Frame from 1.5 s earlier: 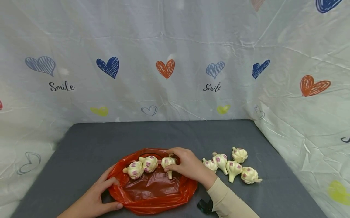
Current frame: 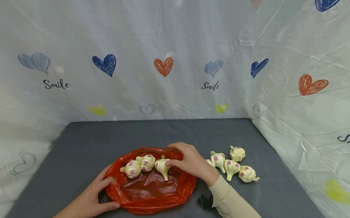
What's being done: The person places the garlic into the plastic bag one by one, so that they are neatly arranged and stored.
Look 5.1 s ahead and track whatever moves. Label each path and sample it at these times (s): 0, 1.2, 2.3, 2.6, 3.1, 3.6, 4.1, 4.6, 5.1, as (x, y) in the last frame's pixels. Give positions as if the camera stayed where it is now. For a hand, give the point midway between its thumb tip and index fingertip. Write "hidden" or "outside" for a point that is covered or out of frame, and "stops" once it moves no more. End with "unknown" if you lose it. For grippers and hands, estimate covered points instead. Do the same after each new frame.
right hand: (165, 156) (195, 141) (221, 145) (226, 145) (232, 147) (235, 148) (236, 149) (236, 148) (236, 145)

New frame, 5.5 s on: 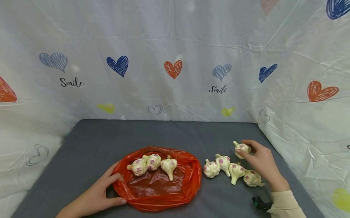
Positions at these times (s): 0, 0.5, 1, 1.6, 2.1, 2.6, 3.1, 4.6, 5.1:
white garlic bulb with purple marks: (242, 150) (233, 146) (221, 146) (205, 147) (193, 153) (188, 158) (185, 160) (184, 163) (184, 166)
right hand: (238, 146) (229, 143) (217, 144) (201, 146) (188, 153) (182, 158) (180, 159) (178, 162) (178, 163)

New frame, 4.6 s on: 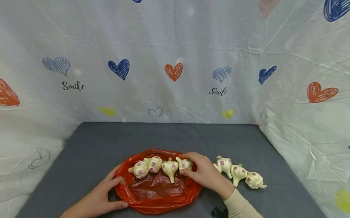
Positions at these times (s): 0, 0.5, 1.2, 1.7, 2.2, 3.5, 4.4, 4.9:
right hand: (179, 164) (179, 165) (184, 159) (193, 158) (201, 162) (204, 172) (205, 169) (205, 166)

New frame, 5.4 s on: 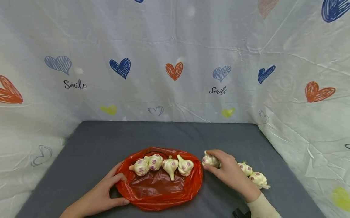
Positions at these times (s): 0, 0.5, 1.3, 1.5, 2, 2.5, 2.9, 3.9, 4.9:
white garlic bulb with purple marks: (210, 161) (200, 156) (179, 151) (173, 151) (158, 154) (145, 162) (138, 169) (139, 182) (139, 183)
right hand: (203, 160) (194, 156) (172, 153) (166, 153) (151, 157) (137, 165) (129, 171) (128, 179) (128, 178)

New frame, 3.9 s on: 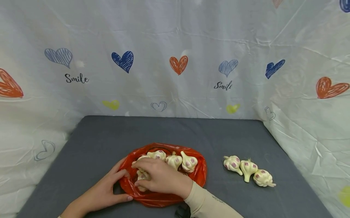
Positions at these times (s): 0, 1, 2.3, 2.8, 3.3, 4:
right hand: (131, 176) (131, 175) (155, 157) (177, 150) (192, 152) (212, 154)

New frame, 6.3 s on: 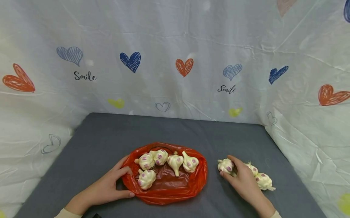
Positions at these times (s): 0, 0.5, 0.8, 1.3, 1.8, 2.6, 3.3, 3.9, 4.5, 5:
white garlic bulb with purple marks: (226, 166) (225, 164) (227, 162) (228, 160) (216, 154) (200, 151) (189, 153) (177, 159) (170, 162) (163, 167)
right hand: (222, 164) (222, 162) (223, 161) (223, 159) (211, 153) (196, 151) (185, 154) (175, 159) (166, 162) (159, 167)

